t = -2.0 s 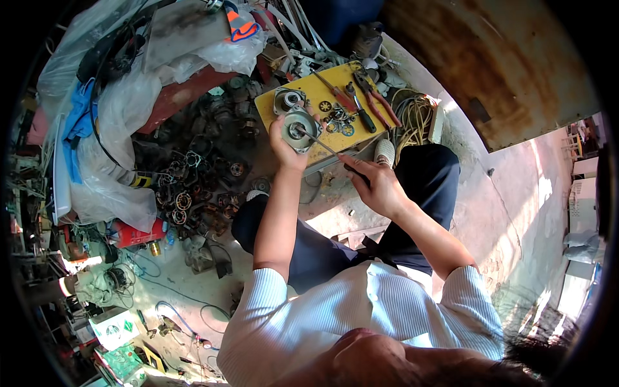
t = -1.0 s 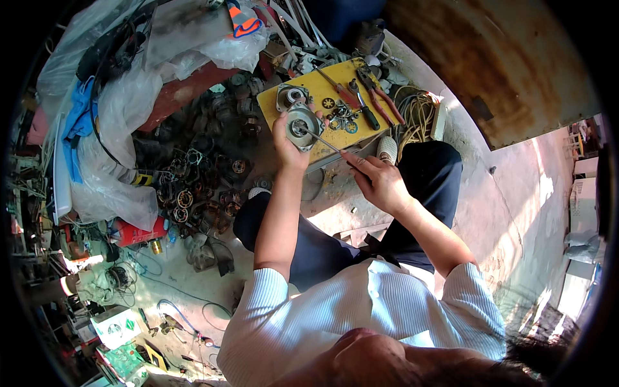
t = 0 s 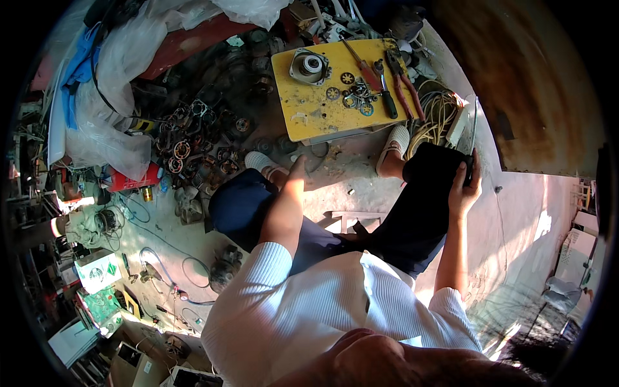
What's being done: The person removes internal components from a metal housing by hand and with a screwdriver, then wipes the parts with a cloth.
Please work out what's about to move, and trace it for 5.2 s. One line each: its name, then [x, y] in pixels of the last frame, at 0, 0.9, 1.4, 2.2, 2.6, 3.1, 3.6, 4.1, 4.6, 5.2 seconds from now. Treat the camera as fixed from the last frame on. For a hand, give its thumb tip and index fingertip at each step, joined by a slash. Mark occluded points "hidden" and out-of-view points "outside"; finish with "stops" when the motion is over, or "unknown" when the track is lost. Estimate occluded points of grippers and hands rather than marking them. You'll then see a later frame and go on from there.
dark-handled long screwdriver: [473, 148] [468, 147] [459, 121] [384, 57] [383, 56] [390, 43] stops
square-flanged metal housing: [309, 68] [309, 68] [309, 68] [308, 66] [310, 65] [338, 64] [349, 70] [351, 75] [352, 77] [350, 80]
metal rotor with shaft: [311, 65] [311, 65] [311, 65] [307, 64] [308, 62] [337, 57] hidden hidden hidden hidden
left hand: [308, 154]/[304, 163] [236, 96]/[227, 93] [307, 92]/[285, 51] [311, 95]/[293, 44] [317, 90]/[294, 44] [346, 80]/[310, 47] [347, 67]/[317, 59] [351, 71]/[319, 59] [353, 75]/[322, 56] [353, 81]/[323, 44]
right hand: [463, 164]/[472, 151] [457, 159]/[468, 145] [448, 139]/[451, 128] [386, 81]/[392, 70] [382, 74]/[387, 65] [358, 80]/[355, 64] [363, 73]/[356, 71] [359, 72]/[353, 76] [362, 68]/[357, 80] [358, 78]/[354, 81]

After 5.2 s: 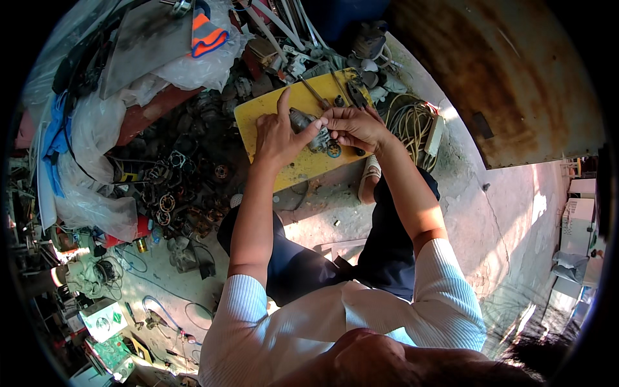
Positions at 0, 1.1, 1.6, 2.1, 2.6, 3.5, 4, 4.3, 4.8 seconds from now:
square-flanged metal housing: [311, 132] [281, 116] [290, 129] [293, 148] [301, 160] [310, 207] [319, 225] [322, 232] [333, 234]
metal rotor with shaft: hidden [282, 104] [304, 127] [307, 145] [314, 165] [327, 201] [332, 217] [335, 226] [341, 216]
left hand: [319, 125]/[286, 88] [274, 110]/[246, 82] [304, 152]/[266, 87] [307, 178]/[300, 119] [313, 185]/[310, 130] [326, 224]/[320, 182] [333, 241]/[333, 202] [336, 249]/[334, 216] [340, 258]/[347, 220]
right hand: [324, 119]/[321, 122] [325, 109]/[328, 110] [309, 132]/[303, 120] [299, 154]/[295, 150] [303, 161]/[304, 169] [318, 213]/[316, 195] [324, 232]/[329, 233] [334, 241]/[336, 229] [345, 243]/[349, 239]

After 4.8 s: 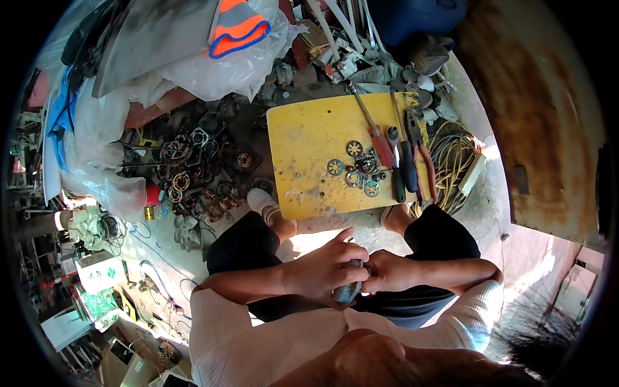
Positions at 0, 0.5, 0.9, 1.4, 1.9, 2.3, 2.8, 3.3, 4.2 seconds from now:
square-flanged metal housing: [347, 282] [350, 252] [351, 231] [353, 254] [351, 282] [358, 295] [360, 287] [356, 285] [330, 258]
metal rotor with shaft: [360, 267] [369, 258] [368, 243] hidden hidden hidden hidden hidden [381, 238]
left hand: [347, 304]/[366, 276] [351, 280]/[370, 246] [356, 266]/[365, 194] [349, 275]/[373, 231] [353, 296]/[374, 262] [351, 303]/[380, 277] [354, 297]/[374, 269] [352, 298]/[373, 264] [337, 277]/[345, 225]
right hand: [356, 295]/[361, 287] [360, 270]/[364, 249] [360, 248]/[372, 227] [356, 267]/[353, 254] [350, 294]/[350, 290] [357, 301]/[341, 289] [360, 294]/[349, 281] [354, 292]/[345, 281] [367, 248]/[373, 241]

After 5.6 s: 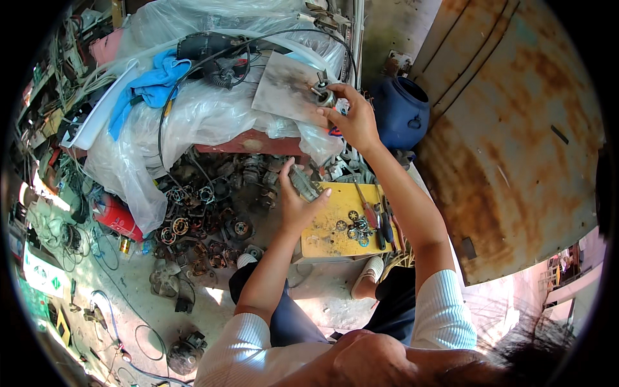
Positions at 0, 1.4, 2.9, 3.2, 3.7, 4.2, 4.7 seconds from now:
dark-handled long screwdriver: [383, 212] hidden [377, 197] [354, 225] [353, 229] [349, 230] [347, 238]
square-flanged metal housing: [303, 183] [317, 198] [309, 197] [309, 196] [312, 195] [315, 196] [317, 199]
left hand: [327, 191]/[293, 161] [284, 181]/[333, 179] [287, 171]/[318, 178] [291, 172]/[318, 176] [296, 171]/[321, 173] [307, 177]/[324, 176] [315, 182]/[326, 177]
right hand: [325, 113]/[333, 93] [354, 198]/[352, 190] [386, 207]/[383, 203] [368, 233]/[364, 224] [367, 235]/[360, 228] [364, 236]/[357, 231] [364, 242]/[347, 231]

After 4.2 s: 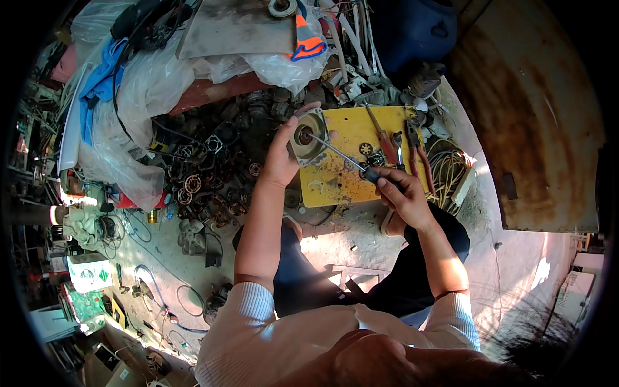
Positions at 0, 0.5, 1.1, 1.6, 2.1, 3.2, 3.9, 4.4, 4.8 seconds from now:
dark-handled long screwdriver: [363, 170] [359, 183] [351, 182] [348, 179] [356, 180] [341, 182] [334, 183] [335, 181] [355, 173]
left hand: [289, 115]/[318, 108] [301, 120]/[320, 109] [296, 115]/[319, 105] [278, 116]/[308, 106] [299, 122]/[318, 105] [295, 121]/[309, 104] [299, 123]/[312, 105] [290, 120]/[303, 106] [277, 117]/[307, 106]
right hand: [379, 182]/[371, 174] [376, 193]/[356, 175] [357, 193]/[347, 173] [359, 189]/[345, 172] [370, 185]/[352, 170] [346, 192]/[336, 173] [336, 198]/[335, 177] [337, 194]/[335, 172] [362, 183]/[349, 164]

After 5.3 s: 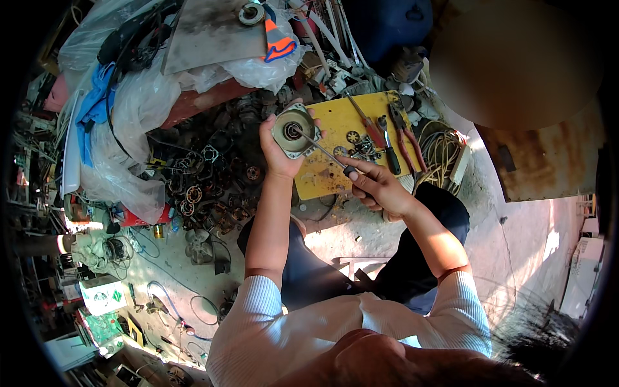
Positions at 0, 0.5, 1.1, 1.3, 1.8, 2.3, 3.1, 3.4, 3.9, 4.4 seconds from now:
dark-handled long screwdriver: [345, 167] [344, 169] [343, 174] [350, 171] [355, 153] [359, 167] [351, 179] [347, 184] [349, 186] [352, 160]
square-flanged metal housing: [294, 131] [297, 133] [303, 132] [312, 131] [313, 125] [297, 129] [298, 134] [297, 136] [303, 137] [309, 130]
left hand: [268, 115]/[300, 101] [277, 116]/[306, 102] [285, 115]/[312, 102] [296, 115]/[316, 101] [291, 110]/[304, 104] [271, 110]/[302, 101] [269, 114]/[309, 100] [267, 115]/[310, 101] [280, 116]/[320, 107] [287, 113]/[310, 102]
right hand: [352, 175]/[337, 159] [349, 179]/[336, 160] [344, 179]/[343, 194] [347, 179]/[353, 187] [352, 163]/[366, 161] [363, 171]/[357, 182] [358, 182]/[346, 189] [360, 196]/[341, 190] [356, 190]/[343, 205] [357, 178]/[367, 176]

